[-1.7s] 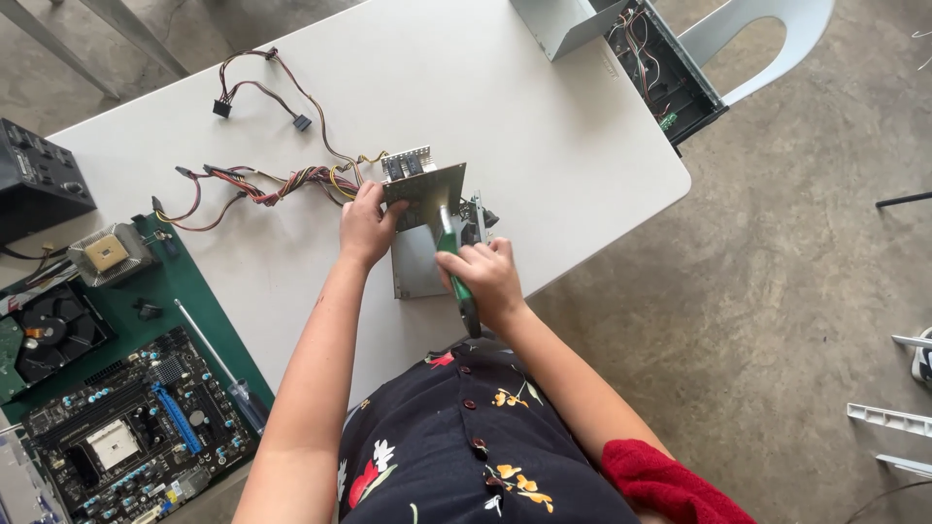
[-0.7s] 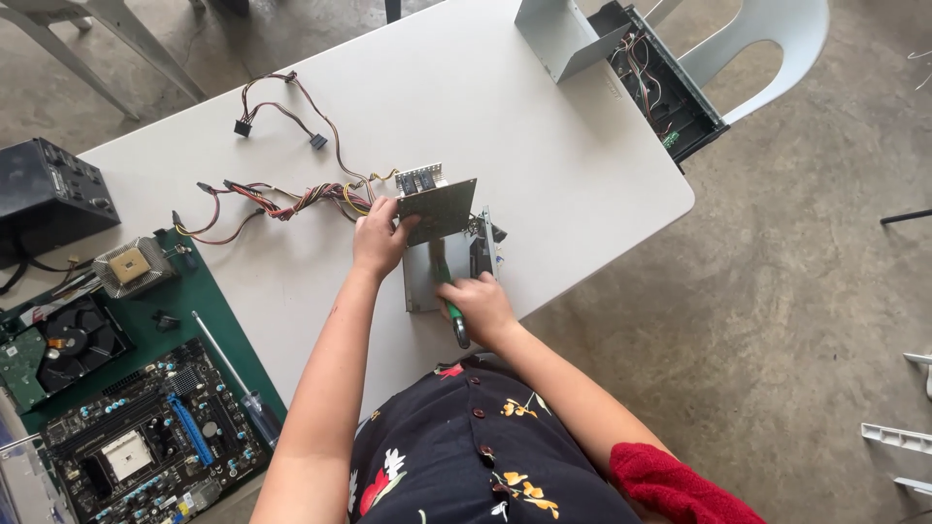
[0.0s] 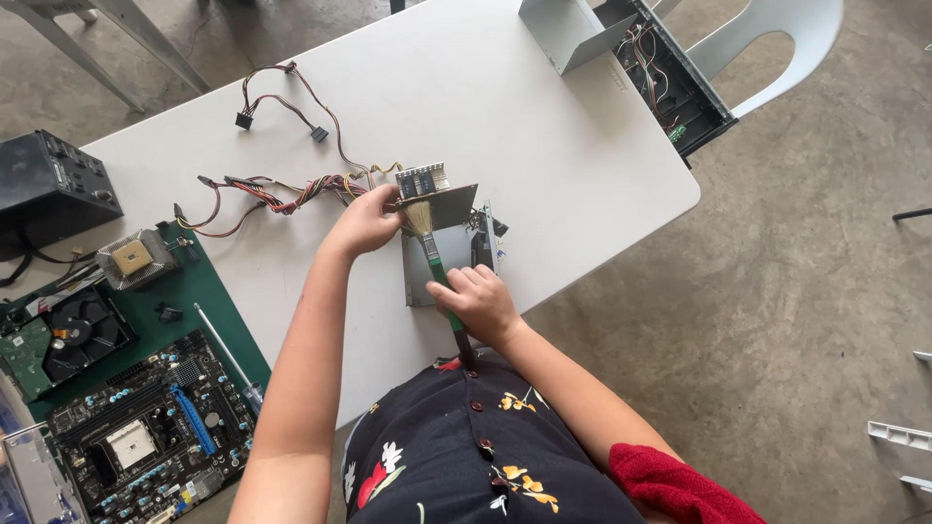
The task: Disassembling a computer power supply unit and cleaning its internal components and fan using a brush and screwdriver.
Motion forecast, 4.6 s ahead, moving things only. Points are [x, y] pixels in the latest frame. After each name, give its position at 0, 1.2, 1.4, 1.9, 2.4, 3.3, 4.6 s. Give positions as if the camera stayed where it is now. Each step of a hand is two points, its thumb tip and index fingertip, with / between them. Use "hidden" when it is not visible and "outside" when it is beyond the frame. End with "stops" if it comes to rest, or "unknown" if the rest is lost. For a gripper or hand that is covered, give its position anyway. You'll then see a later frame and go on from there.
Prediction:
green-handled paintbrush: [440, 277] [433, 274] [436, 289] [434, 296] [442, 287] [457, 274] [528, 303]
open power supply unit with circuit board and cables: [443, 233] [446, 228] [445, 228] [447, 230] [446, 231] [444, 229] [447, 251]
left hand: [414, 214]/[411, 196] [417, 175]/[410, 189] [417, 174]/[410, 189] [410, 169]/[410, 188] [408, 171]/[407, 191] [403, 171]/[404, 195] [415, 244]/[413, 229]
right hand: [440, 289]/[437, 290] [434, 284]/[430, 282] [441, 294]/[433, 292] [441, 298]/[431, 297] [450, 296]/[441, 289] [455, 282]/[452, 278] [517, 311]/[504, 301]

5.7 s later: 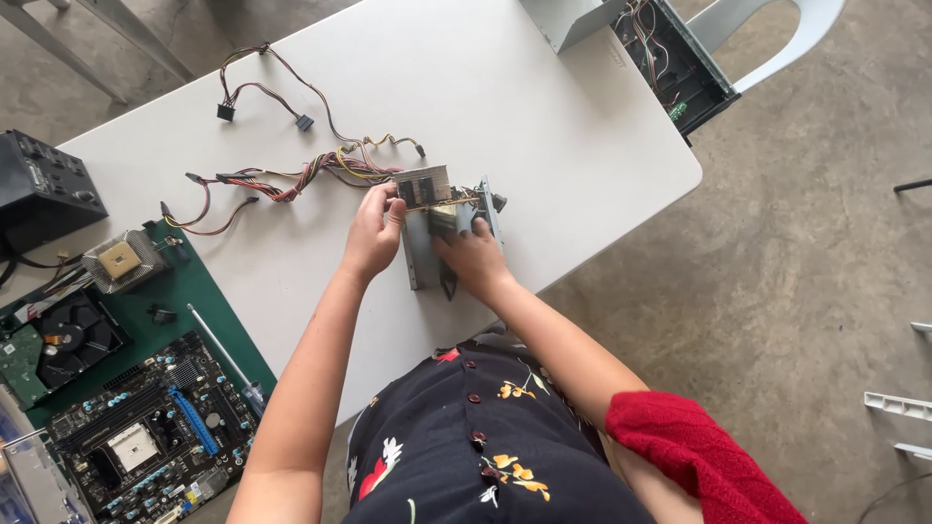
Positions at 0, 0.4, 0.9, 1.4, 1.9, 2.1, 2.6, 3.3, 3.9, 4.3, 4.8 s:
green-handled paintbrush: [446, 247] [517, 242] [545, 112] [497, 189] [585, 99] [490, 163] [451, 213] [440, 246] [433, 230] [539, 107] [489, 212]
open power supply unit with circuit board and cables: [440, 221] [446, 222] [451, 192] [450, 215] [469, 230] [465, 248] [463, 259] [463, 267] [458, 269] [456, 255] [461, 254]
left hand: [399, 197]/[404, 192] [402, 194]/[410, 186] [390, 175]/[402, 170] [383, 187]/[405, 186] [540, 240]/[505, 222] [542, 253]/[517, 226] [553, 245]/[519, 235] [561, 238]/[537, 240] [547, 239]/[528, 240] [490, 234]/[464, 230] [449, 237]/[434, 239]
right hand: [463, 256]/[438, 245] [512, 231]/[506, 230] [544, 111]/[544, 110] [500, 193]/[500, 188] [591, 116]/[592, 101] [505, 171]/[486, 167] [457, 210]/[457, 208] [448, 249]/[447, 244] [434, 242]/[426, 234] [552, 83]/[541, 95] [488, 212]/[491, 210]

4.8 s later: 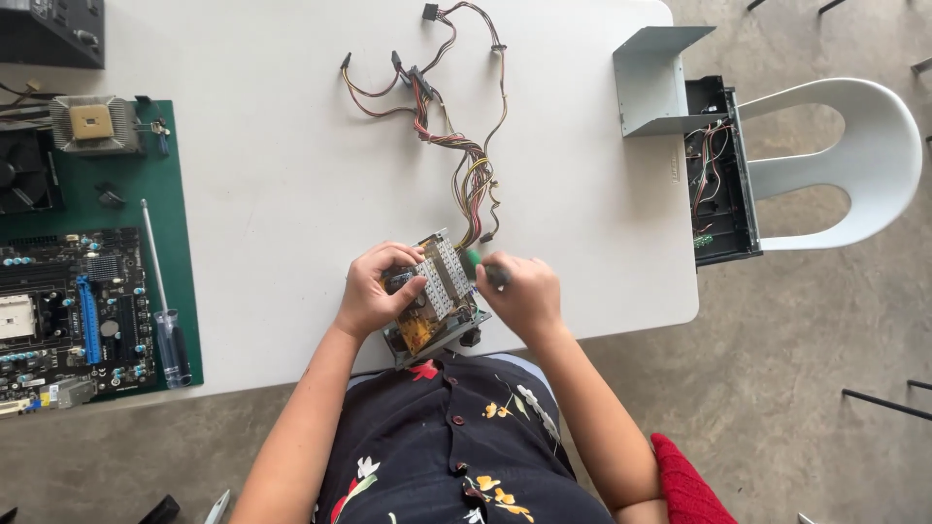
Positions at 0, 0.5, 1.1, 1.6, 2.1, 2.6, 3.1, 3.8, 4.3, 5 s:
green-handled paintbrush: [482, 268] [542, 272] [470, 255] [462, 262] [477, 278] [468, 290] [479, 301] [489, 299] [565, 311] [531, 283]
open power supply unit with circuit board and cables: [434, 300] [425, 297] [424, 295] [413, 294] [414, 302] [418, 305] [425, 308] [436, 304] [427, 296] [410, 292]
left hand: [430, 279]/[416, 271] [410, 269]/[409, 257] [418, 269]/[411, 253] [384, 326]/[364, 318] [390, 334]/[405, 342] [403, 326]/[386, 327] [401, 330]/[383, 313] [382, 283]/[402, 268] [391, 280]/[413, 273] [356, 323]/[377, 310]
right hand: [481, 268]/[485, 267] [561, 266]/[549, 268] [438, 267]/[458, 245] [441, 262]/[449, 264] [445, 260]/[451, 268] [431, 280]/[445, 293] [439, 290]/[455, 302] [464, 302]/[462, 298] [570, 271]/[539, 256] [505, 282]/[489, 257]

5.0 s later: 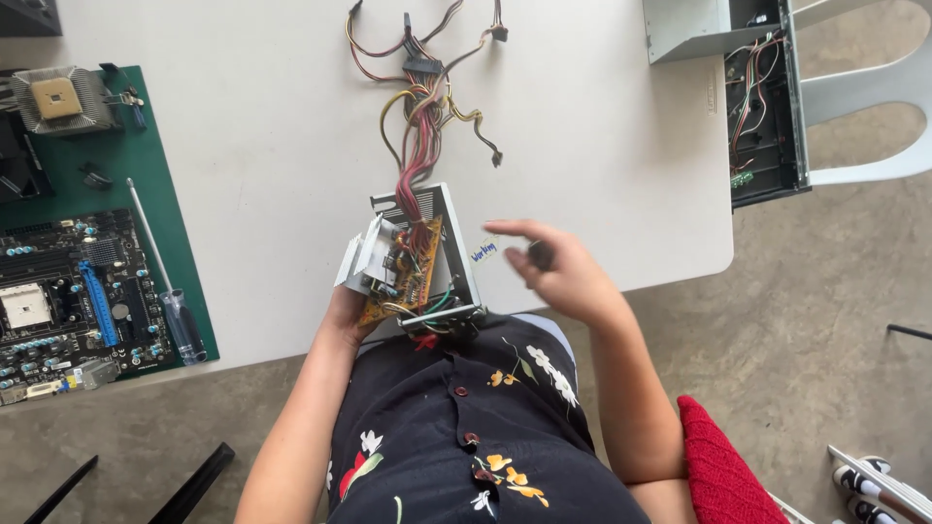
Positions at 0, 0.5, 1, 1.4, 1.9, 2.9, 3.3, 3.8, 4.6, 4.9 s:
green-handled paintbrush: [540, 258] [522, 231] [532, 228] [504, 280] [488, 290] [479, 214] [451, 237] [432, 250] stops
open power supply unit with circuit board and cables: [415, 265] [407, 261] [421, 256] [385, 305] [382, 316] [382, 313] [386, 312] [399, 304] stops
left hand: [361, 301]/[383, 286] [375, 280]/[397, 258] [364, 287]/[356, 257] [361, 260]/[381, 261] [361, 268]/[390, 272] [347, 285]/[375, 270] [354, 287]/[376, 265] [370, 286]/[381, 268] stops
right hand: [512, 258]/[492, 231] [477, 251]/[448, 251] [497, 245]/[481, 249] [453, 317]/[451, 315] [450, 340]/[446, 337] [495, 210]/[494, 214] [455, 233]/[469, 241] [421, 262]/[425, 257] [437, 254]/[446, 257] [429, 253]/[439, 254]

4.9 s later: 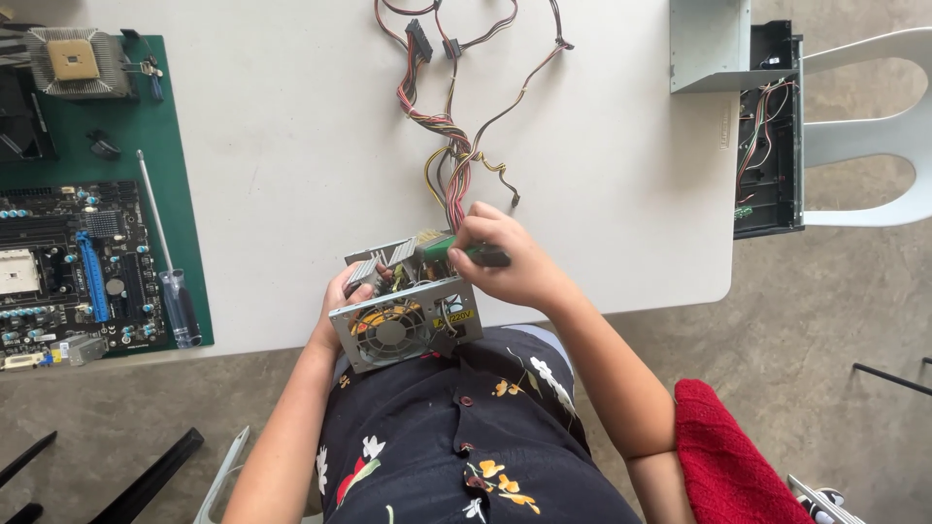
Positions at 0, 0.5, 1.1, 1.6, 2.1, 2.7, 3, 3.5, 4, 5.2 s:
green-handled paintbrush: [454, 250] [499, 232] [459, 237] [514, 211] [526, 221] [490, 238] [375, 230] [347, 213] [354, 195] [355, 223]
open power supply unit with circuit board and cables: [406, 303] [405, 303] [406, 304] [410, 298] [410, 292] [417, 296] [416, 299] [415, 299] [419, 303] [426, 299]
left hand: [374, 283]/[388, 268] [373, 281]/[386, 268] [373, 283]/[386, 269] [386, 273]/[369, 263] [384, 259]/[368, 269] [393, 262]/[373, 265] [405, 267]/[376, 264] [400, 273]/[374, 266] [398, 272]/[384, 275] [417, 280]/[392, 262]
right hand: [453, 257]/[462, 258] [500, 244]/[496, 233] [453, 246]/[454, 231] [517, 222]/[526, 211] [559, 228]/[561, 224] [511, 247]/[524, 186] [349, 219]/[344, 169] [287, 186]/[275, 148] [286, 149]/[266, 134] [355, 245]/[336, 211]

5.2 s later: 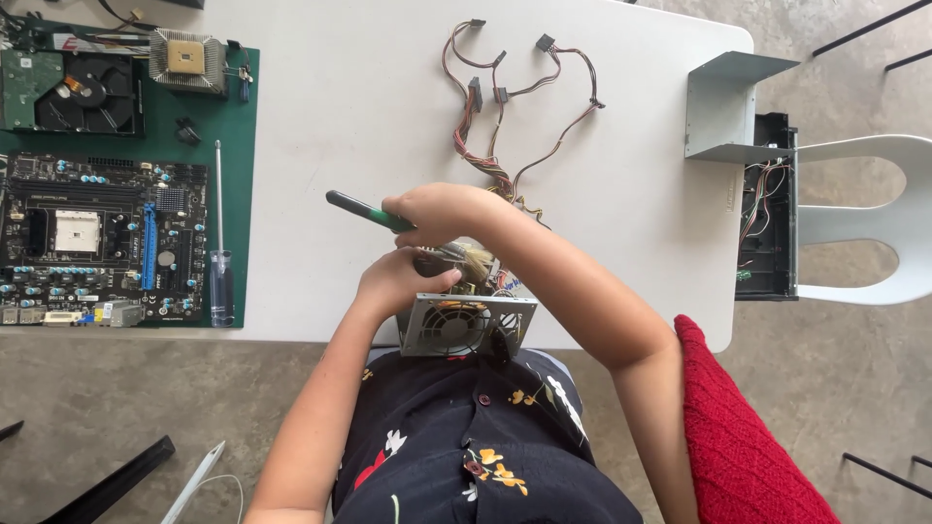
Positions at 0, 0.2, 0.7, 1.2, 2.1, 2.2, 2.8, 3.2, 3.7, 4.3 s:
green-handled paintbrush: [405, 227] [408, 229] [401, 233] [404, 233] [487, 210] [500, 212] [506, 247] [495, 236] [493, 201] [479, 197]
left hand: [464, 278]/[434, 265] [465, 276]/[433, 263] [466, 270]/[430, 263] [461, 273]/[433, 258] [460, 268]/[420, 266] [457, 268]/[419, 267] [442, 268]/[419, 270] [449, 283]/[423, 271] [437, 286]/[421, 267] [438, 294]/[427, 264]
right hand: [403, 246]/[389, 215] [417, 257]/[396, 223] [403, 255]/[392, 232] [409, 255]/[399, 233] [463, 195]/[481, 203] [494, 183]/[493, 201] [482, 259]/[498, 242] [486, 242]/[495, 238] [493, 172]/[489, 190] [475, 187]/[475, 190]

